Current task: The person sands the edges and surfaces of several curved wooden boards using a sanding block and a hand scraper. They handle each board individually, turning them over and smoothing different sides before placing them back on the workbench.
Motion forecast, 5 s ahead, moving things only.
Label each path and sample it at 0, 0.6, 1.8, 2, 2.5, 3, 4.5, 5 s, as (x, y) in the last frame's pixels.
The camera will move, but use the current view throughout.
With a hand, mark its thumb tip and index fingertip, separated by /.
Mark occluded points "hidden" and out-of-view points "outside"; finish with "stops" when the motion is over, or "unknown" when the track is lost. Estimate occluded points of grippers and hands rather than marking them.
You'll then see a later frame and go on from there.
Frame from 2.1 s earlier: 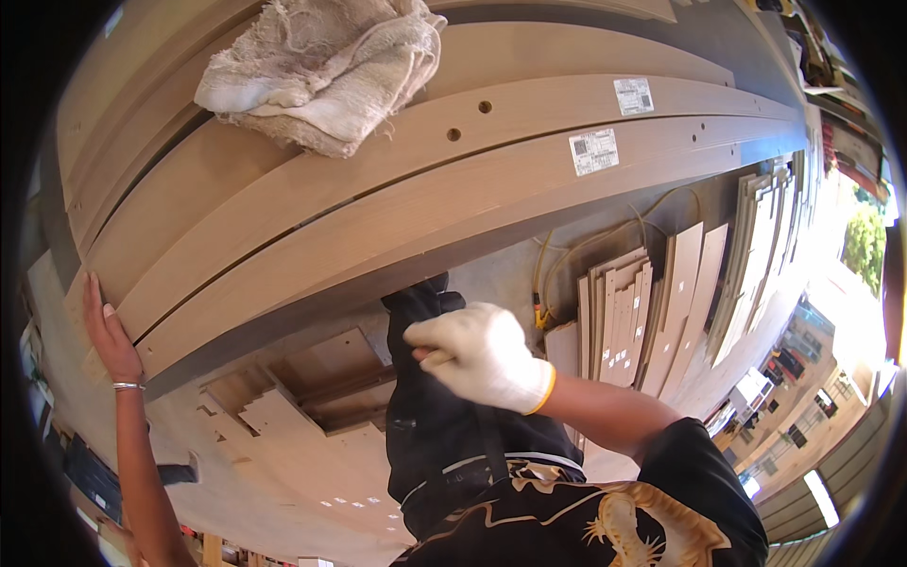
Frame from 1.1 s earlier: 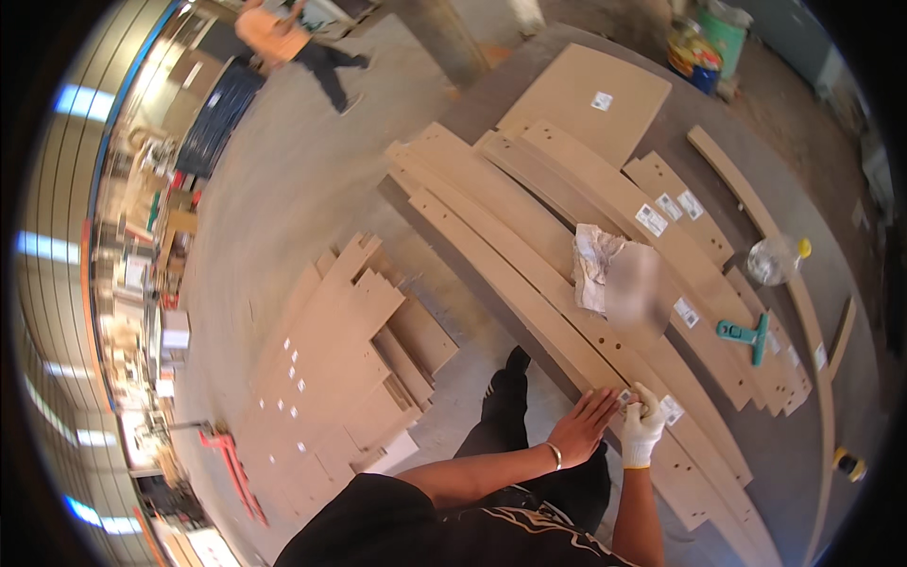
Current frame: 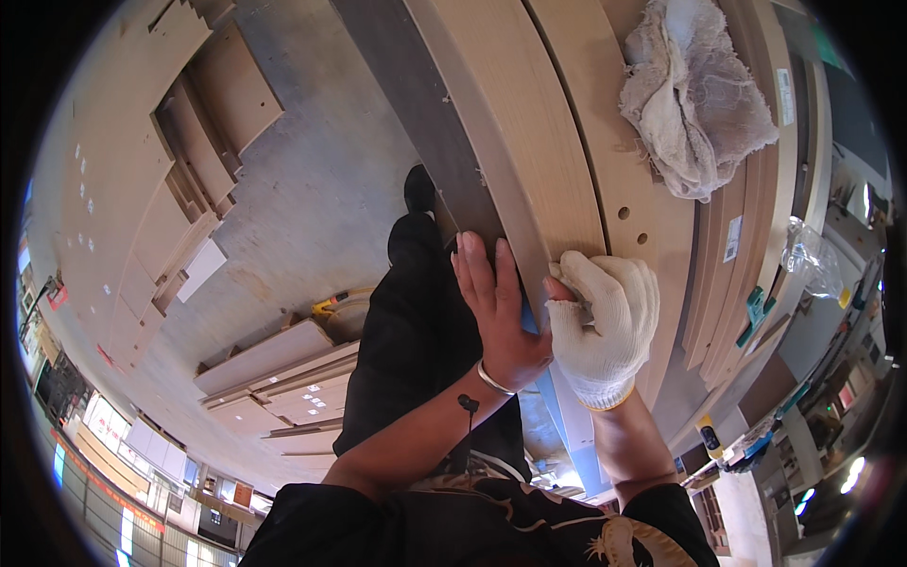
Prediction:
small metal hand scraper: (570, 291) (570, 283) (551, 170) (553, 167) (523, 92) (505, 40) (601, 264) hidden
left hand: (559, 297)/(499, 239) (562, 299)/(508, 243) (587, 320)/(525, 255) (588, 325)/(529, 260) (591, 328)/(536, 268) (592, 332)/(538, 276) (542, 258)/(532, 259) (443, 51)/(430, 54)
right hand: (553, 286)/(566, 260) (549, 276)/(558, 253) (515, 162)/(519, 126) (512, 151)/(516, 110) (483, 84)/(484, 44) (474, 29)/outside (602, 265)/(612, 243) (605, 267)/(606, 248)

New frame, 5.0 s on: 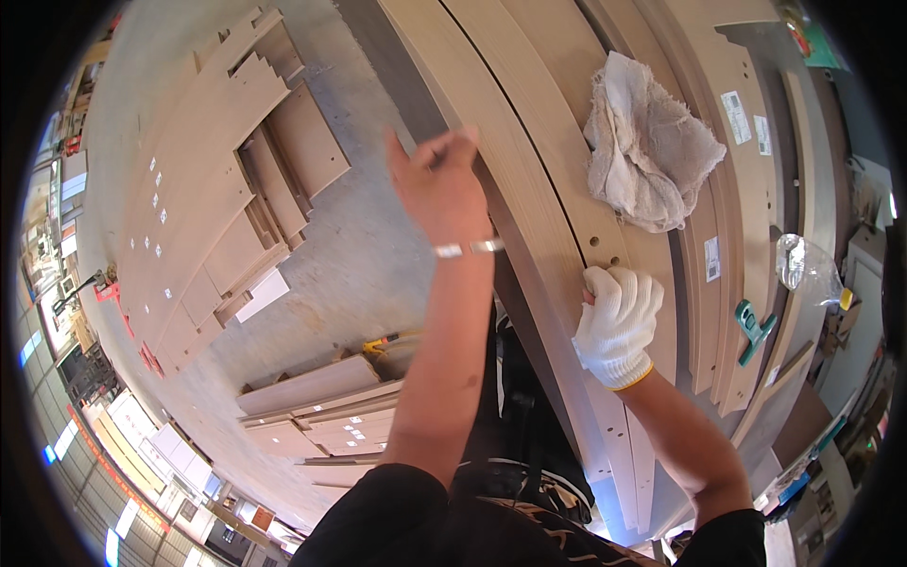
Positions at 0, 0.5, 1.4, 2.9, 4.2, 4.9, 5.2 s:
left hand: (468, 133)/(460, 134) (500, 186)/(492, 188) (425, 67)/(424, 76) (449, 101)/(439, 107) (547, 300)/(537, 299) (553, 307)/(536, 307) (495, 318)/(486, 311)
right hand: (601, 293)/(593, 273) (594, 296)/(591, 270) (602, 298)/(592, 278) (598, 306)/(592, 281) (584, 288)/(591, 265) (585, 291)/(593, 268) (660, 343)/(680, 320)

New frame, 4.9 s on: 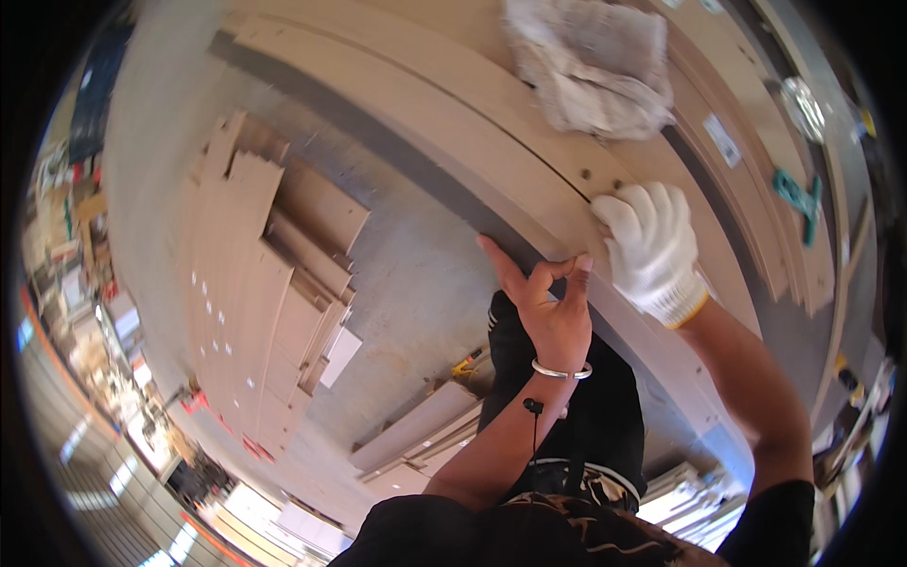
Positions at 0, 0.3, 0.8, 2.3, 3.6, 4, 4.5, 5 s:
small metal hand scraper: hidden (727, 240) (647, 387) (657, 341) (668, 354) (690, 387) (687, 378) (696, 396)
left hand: (589, 262)/(574, 268) (537, 294)/(526, 292) (578, 287)/(600, 249) (587, 285)/(615, 246) (587, 286)/(606, 243) stops
right hand: (610, 233)/(603, 205) (711, 256)/(718, 221) (637, 395)/(658, 377) (657, 340)/(661, 330) (667, 359)/(672, 350) (685, 390)/(694, 377) (680, 386)/(690, 370) (690, 401)/(699, 389)

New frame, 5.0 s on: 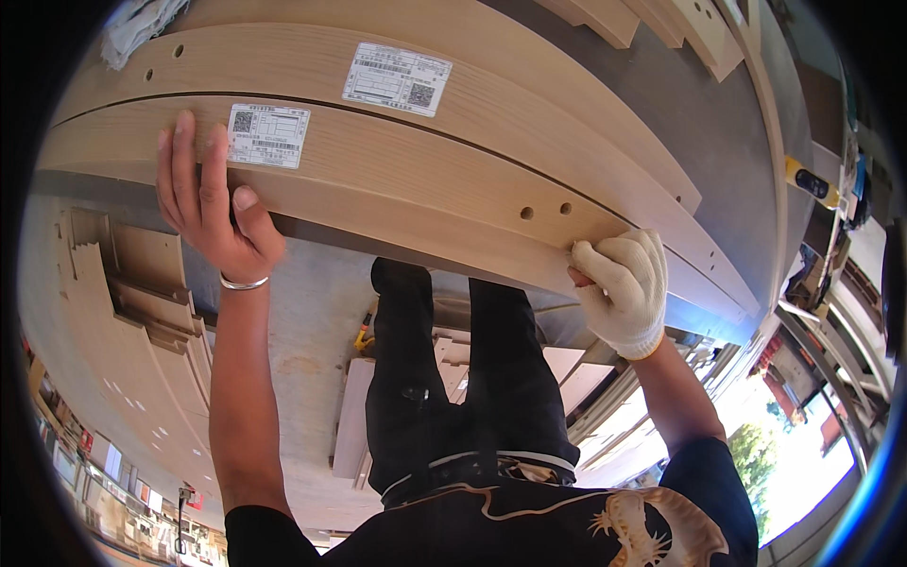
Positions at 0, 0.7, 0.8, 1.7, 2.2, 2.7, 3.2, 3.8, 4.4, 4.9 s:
small metal hand scraper: (580, 264) (586, 226) (580, 213) (577, 215) (589, 216) (495, 144) (402, 175) (398, 170) (437, 194) (540, 184)
left hand: (237, 185)/(220, 117) (534, 235)/(506, 238) (530, 219)/(509, 227) (313, 161)/(310, 177) (265, 148)/(272, 171) (510, 210)/(484, 226) (478, 194)/(416, 190) (484, 191)/(410, 187) (478, 197)/(409, 193) (444, 201)/(404, 200)
right hand: (577, 276)/(574, 250) (590, 216)/(589, 199) (580, 217)/(580, 195) (582, 212)/(574, 194) (589, 215)/(581, 200) (483, 157)/(448, 122) (406, 177)/(364, 160) (398, 176)/(359, 162) (422, 195)/(394, 178) (518, 194)/(495, 173)

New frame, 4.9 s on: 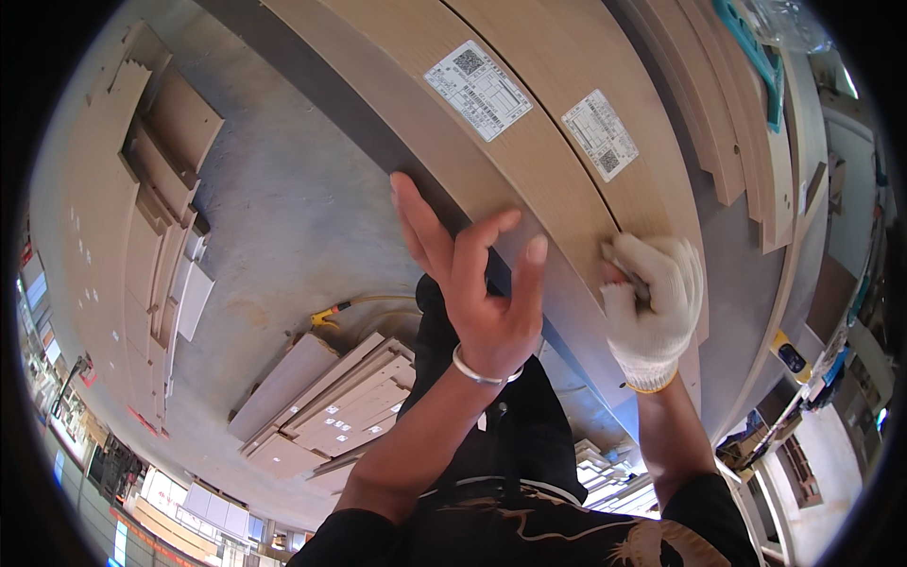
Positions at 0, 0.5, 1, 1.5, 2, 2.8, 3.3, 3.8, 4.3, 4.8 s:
small metal hand scraper: (629, 274) (604, 288) (598, 281) hidden hidden (634, 282) (650, 274) (597, 370) (565, 424) (586, 442)
left hand: (546, 245)/(516, 225) (467, 133)/(444, 145) (509, 191)/(486, 202) (492, 190)/(481, 203) (420, 127)/(418, 150) (578, 313)/(561, 305) (475, 146)/(410, 143) (570, 320)/(538, 265) (549, 313)/(565, 256) (577, 386)/(608, 356)
right hand: (601, 271)/(608, 248) (593, 280)/(604, 268) (591, 279)/(603, 269) (587, 276)/(601, 266) (581, 280)/(604, 269) (622, 275)/(638, 258) (637, 261)/(656, 250) (590, 365)/(609, 363) (557, 430)/(569, 420) (581, 449)/(590, 436)

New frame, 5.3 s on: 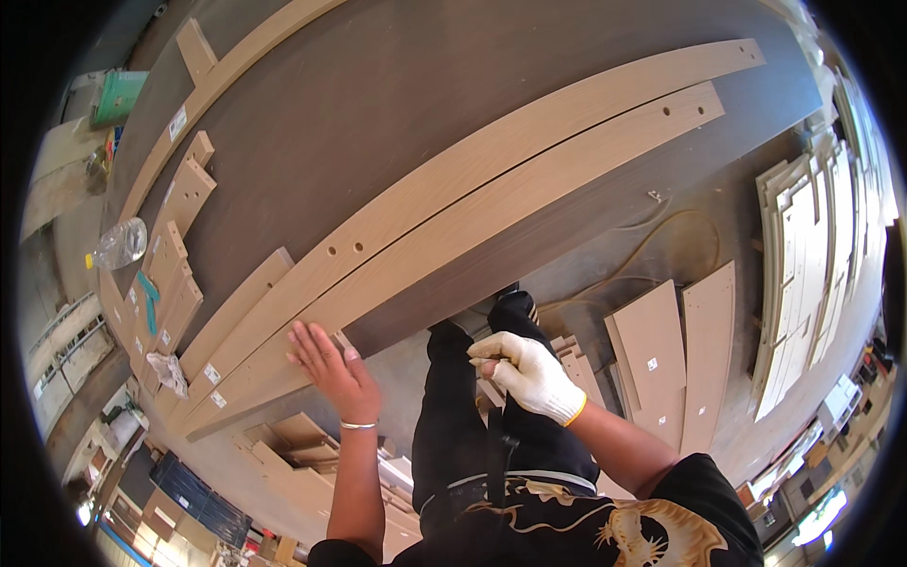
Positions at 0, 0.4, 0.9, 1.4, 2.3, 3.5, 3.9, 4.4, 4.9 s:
small metal hand scraper: (486, 361) (473, 367) (314, 364) (243, 393) (232, 398) (232, 404) (233, 402) (227, 393) (236, 378)
left hand: (347, 348)/(308, 323) (320, 380)/(287, 364) (329, 371)/(297, 354) (296, 395)/(266, 378) (235, 413)/(221, 406) (234, 412)/(224, 401) (233, 414)/(223, 400) (238, 413)/(231, 409) (232, 399)/(237, 399)
right hand: (486, 364)/(474, 350) (476, 371)/(458, 360) (327, 369)/(299, 358) (252, 398)/(240, 392) (241, 395)/(226, 396) (238, 400)/(225, 402) (239, 400)/(226, 402) (239, 388)/(220, 392) (244, 372)/(228, 379)

